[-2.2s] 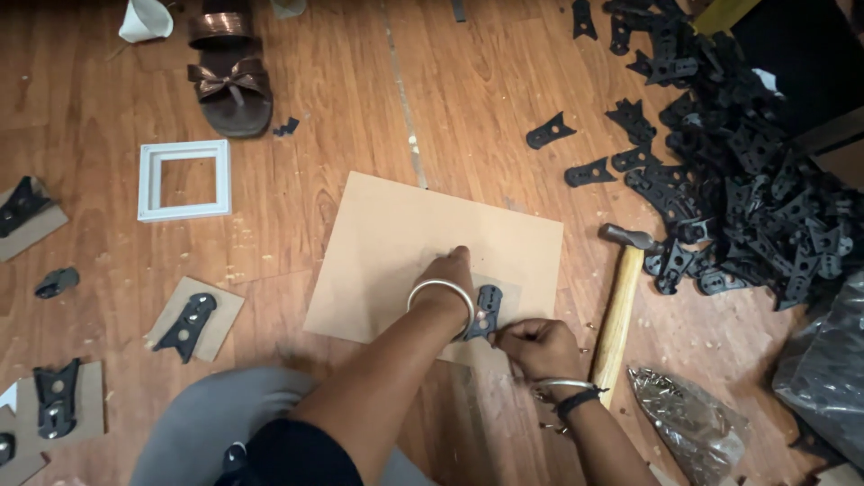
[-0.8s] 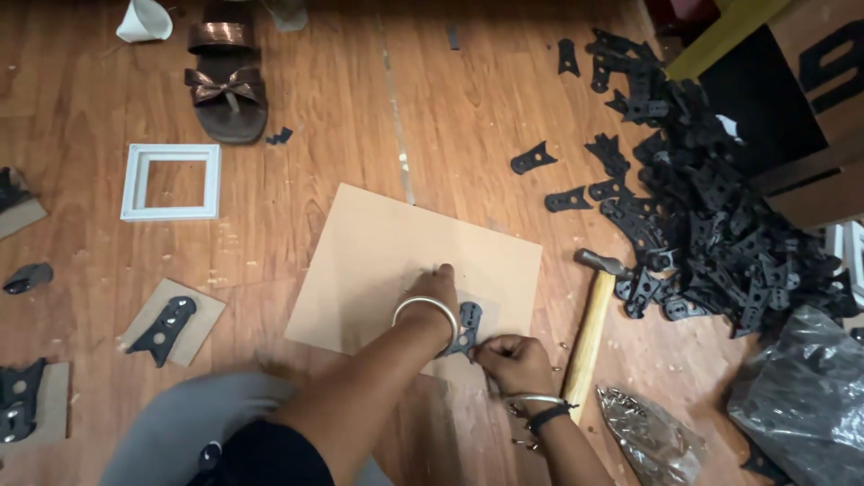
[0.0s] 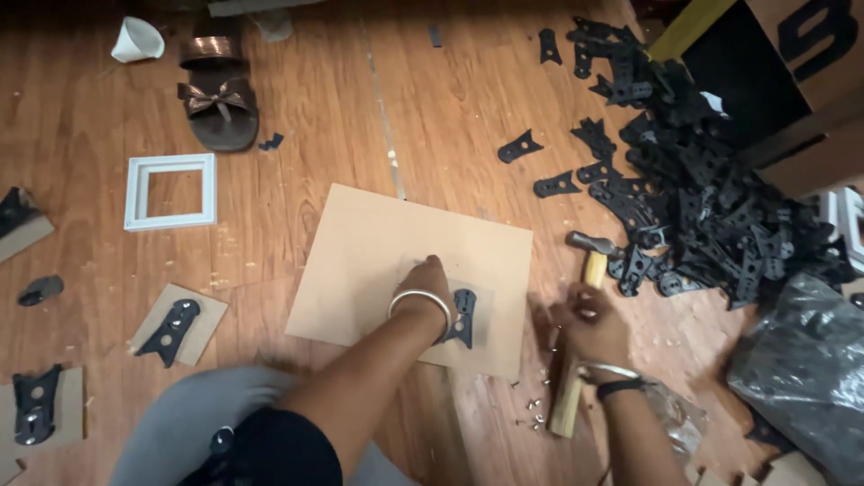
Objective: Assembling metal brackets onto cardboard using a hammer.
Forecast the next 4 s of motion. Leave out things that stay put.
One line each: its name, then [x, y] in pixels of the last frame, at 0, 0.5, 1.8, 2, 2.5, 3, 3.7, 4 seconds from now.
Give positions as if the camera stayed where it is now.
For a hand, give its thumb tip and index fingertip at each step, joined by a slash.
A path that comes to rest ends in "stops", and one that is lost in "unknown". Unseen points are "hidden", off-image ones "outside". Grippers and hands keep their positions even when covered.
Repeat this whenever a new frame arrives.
wooden-handled hammer: [583, 317] [583, 317] [583, 317] [583, 317] [592, 320] [549, 327] [568, 305] [557, 316]
left hand: [445, 310]/[429, 269] [448, 316]/[430, 272] [457, 313]/[438, 274] [458, 314]/[436, 272] [455, 312]/[437, 287] [456, 321]/[434, 292] [456, 322]/[434, 289] [459, 329]/[436, 296]
right hand: [553, 312]/[564, 298] [559, 331]/[563, 330] [481, 294]/[484, 299] [486, 293]/[485, 298] [578, 330]/[606, 333] [576, 378]/[580, 369] [569, 374]/[589, 364] [562, 380]/[582, 367]

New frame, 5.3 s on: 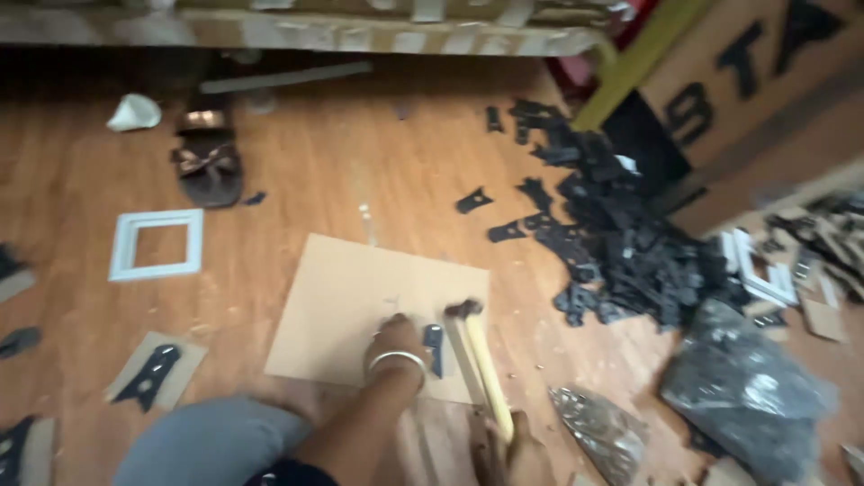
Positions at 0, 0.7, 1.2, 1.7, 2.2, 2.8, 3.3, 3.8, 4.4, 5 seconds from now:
wooden-handled hammer: [487, 373] [568, 351] [568, 351] [568, 351] [568, 351] [561, 346] [607, 321] [510, 389] [519, 368] [494, 389]
black forked bracket: [433, 348] [432, 356] [437, 359] [444, 358] [441, 360] [432, 352] [427, 359] [426, 359] [425, 368] [431, 361]
small cardboard rectangle: [437, 350] [436, 355] [440, 358] [438, 349] [437, 350] [435, 349] [430, 355] [429, 357] [427, 366] [433, 358]
left hand: [417, 349]/[401, 331] [418, 367]/[400, 350] [408, 352]/[405, 351] [407, 348]/[408, 350] [414, 349]/[409, 345] [397, 357]/[390, 349] [422, 382]/[388, 357] [418, 383]/[387, 352] [400, 369]/[389, 352] [422, 383]/[395, 356]
right hand: [493, 415]/[506, 408] [515, 379]/[524, 377] [473, 352]/[468, 351] [448, 347]/[449, 351] [444, 345]/[446, 348] [536, 366]/[560, 375] [586, 357]/[584, 355] [524, 438]/[533, 408] [526, 421]/[548, 400] [523, 427]/[537, 404]

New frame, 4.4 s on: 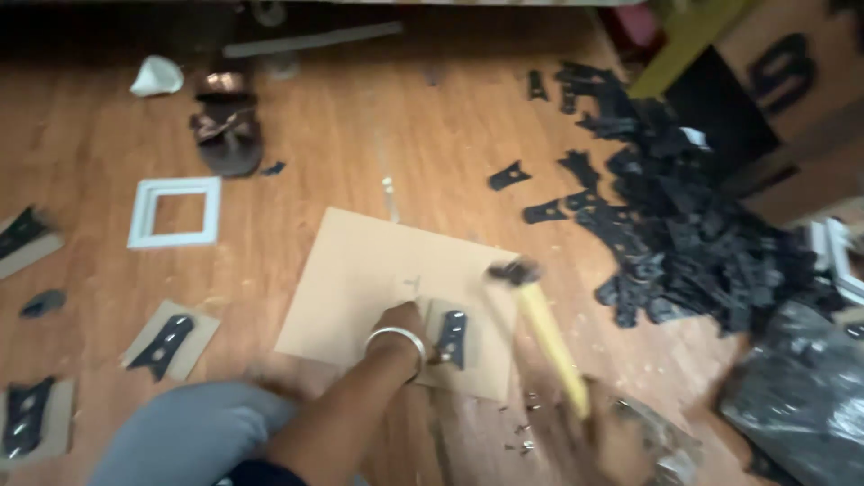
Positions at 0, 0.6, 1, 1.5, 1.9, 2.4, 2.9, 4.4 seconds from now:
wooden-handled hammer: [553, 344] [523, 364] [531, 338] [609, 344] [564, 362] [563, 338] [555, 366] [539, 328]
black forked bracket: [452, 337] [458, 330] [457, 319] [465, 325] [464, 327] [467, 333] [466, 326] hidden
small cardboard rectangle: [455, 335] [461, 327] [459, 316] [468, 321] [466, 323] [470, 328] [468, 322] [463, 297]
left hand: [426, 337]/[416, 318] [448, 352]/[421, 322] [442, 348]/[421, 317] [446, 348]/[428, 323] [447, 348]/[424, 318] [442, 331]/[427, 312] [453, 346]/[426, 317] [454, 317]/[444, 274]
right hand: [558, 401]/[584, 381] [554, 407]/[572, 384] [563, 404]/[580, 381] [572, 413]/[583, 403] [563, 411]/[579, 396] [574, 400]/[588, 385] [551, 416]/[568, 382] [538, 363]/[537, 386]

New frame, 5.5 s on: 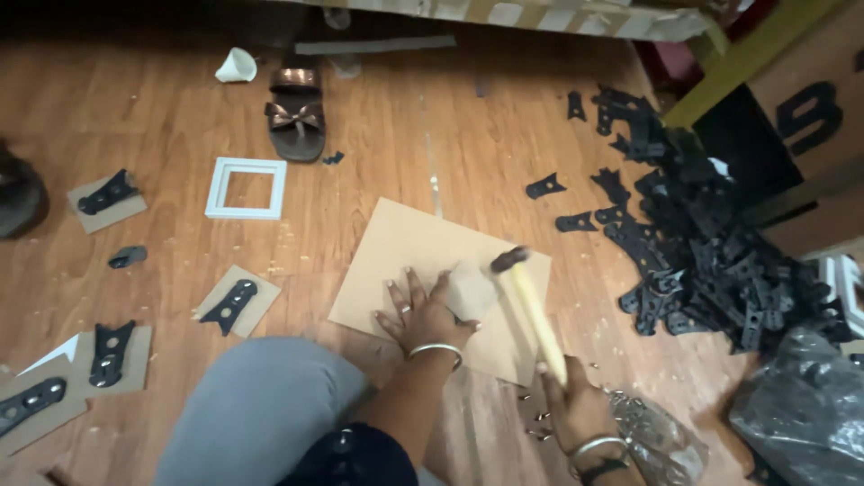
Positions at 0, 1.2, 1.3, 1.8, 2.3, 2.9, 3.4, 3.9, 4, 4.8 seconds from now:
wooden-handled hammer: [537, 321] [556, 297] [537, 314] [522, 298] [531, 359] [516, 351] stops
black forked bracket: hidden hidden hidden hidden hidden [632, 408] outside hidden hidden hidden
small cardboard rectangle: [468, 290] [470, 284] [468, 285] [463, 289] [460, 283] [630, 391] outside hidden hidden hidden
left hand: [481, 327]/[442, 271] [475, 322]/[442, 268] [477, 320]/[443, 267] [473, 321]/[441, 269] [469, 308]/[431, 264] [571, 425]/[665, 389] outside/[642, 444] [226, 324]/[240, 288] [236, 338]/[252, 302] [408, 334]/[381, 319]
right hand: [541, 369]/[556, 360] [535, 357]/[552, 355] [532, 366]/[550, 364] [515, 346]/[532, 346] [531, 373]/[521, 386] [588, 462]/[678, 436] outside outside outside [798, 485]/[810, 460]

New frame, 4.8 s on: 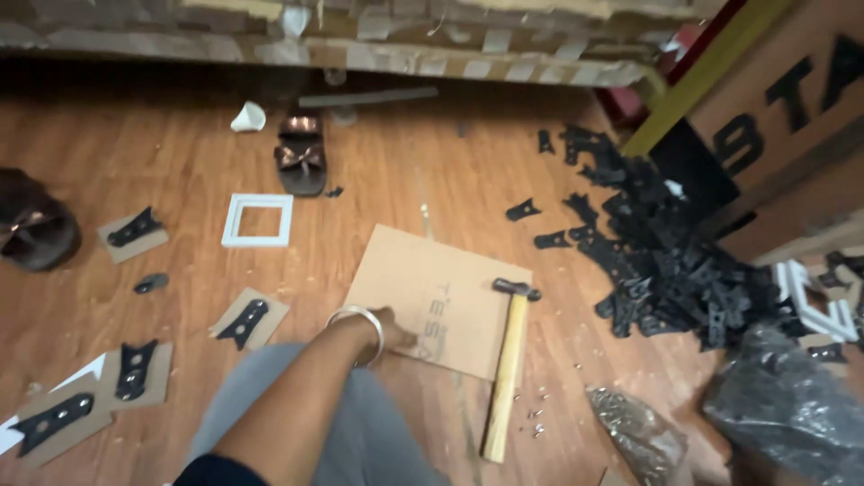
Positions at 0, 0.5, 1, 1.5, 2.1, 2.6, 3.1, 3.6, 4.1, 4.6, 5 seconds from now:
wooden-handled hammer: [509, 362] [509, 362] [571, 346] stops
large printed cardboard sheet: [439, 300] [447, 301] [468, 335] [477, 333] stops
small cardboard rectangle: hidden [435, 298] [435, 298] [463, 336] [463, 344] [462, 330] [463, 320] stops
black forked bracket: hidden hidden hidden hidden hidden hidden hidden [636, 321] [569, 340] [523, 379] [515, 370]
left hand: [416, 344]/[391, 335] [386, 281]/[353, 265] [394, 289]/[377, 294] [400, 302]/[387, 306] [424, 343]/[416, 314] [442, 359]/[451, 310] [442, 340]/[449, 305] [489, 317]/[486, 283] [530, 335]/[516, 302] [519, 380]/[514, 367] [513, 373]/[505, 364]
right hand: [779, 472]/[786, 448] [488, 356]/[516, 328] [522, 356]/[527, 332] [468, 383]/[489, 381] [554, 425]/[558, 416] [559, 418]/[570, 416] [625, 336]/[647, 346] [616, 326]/[642, 325] [608, 343]/[594, 336] [542, 365]/[531, 354] [532, 360]/[521, 356]

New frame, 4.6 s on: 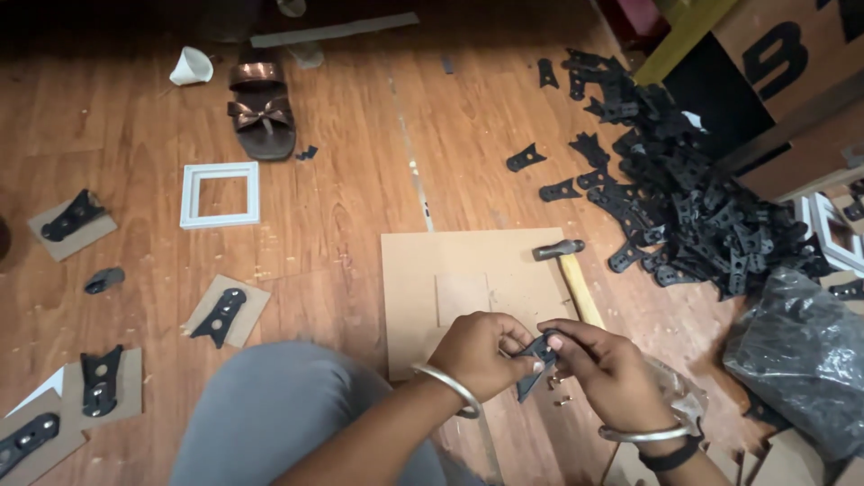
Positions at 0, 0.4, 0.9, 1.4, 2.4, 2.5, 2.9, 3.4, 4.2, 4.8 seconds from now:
black forked bracket: [536, 362] [524, 345] [485, 305] [467, 305] stops
left hand: [534, 366]/[527, 350] [523, 350]/[513, 340] [492, 298]/[478, 297] [449, 286]/[416, 275] [432, 299]/[426, 292] [434, 299]/[427, 292] [456, 307]/[432, 299] [461, 312]/[438, 303] stops
right hand: [557, 343]/[542, 330] [543, 332]/[529, 327] [503, 328]/[495, 323] [486, 317]/[486, 316] [479, 314]/[480, 317] [480, 314]/[481, 319] [480, 313]/[482, 319] [490, 318]/[489, 316] stops

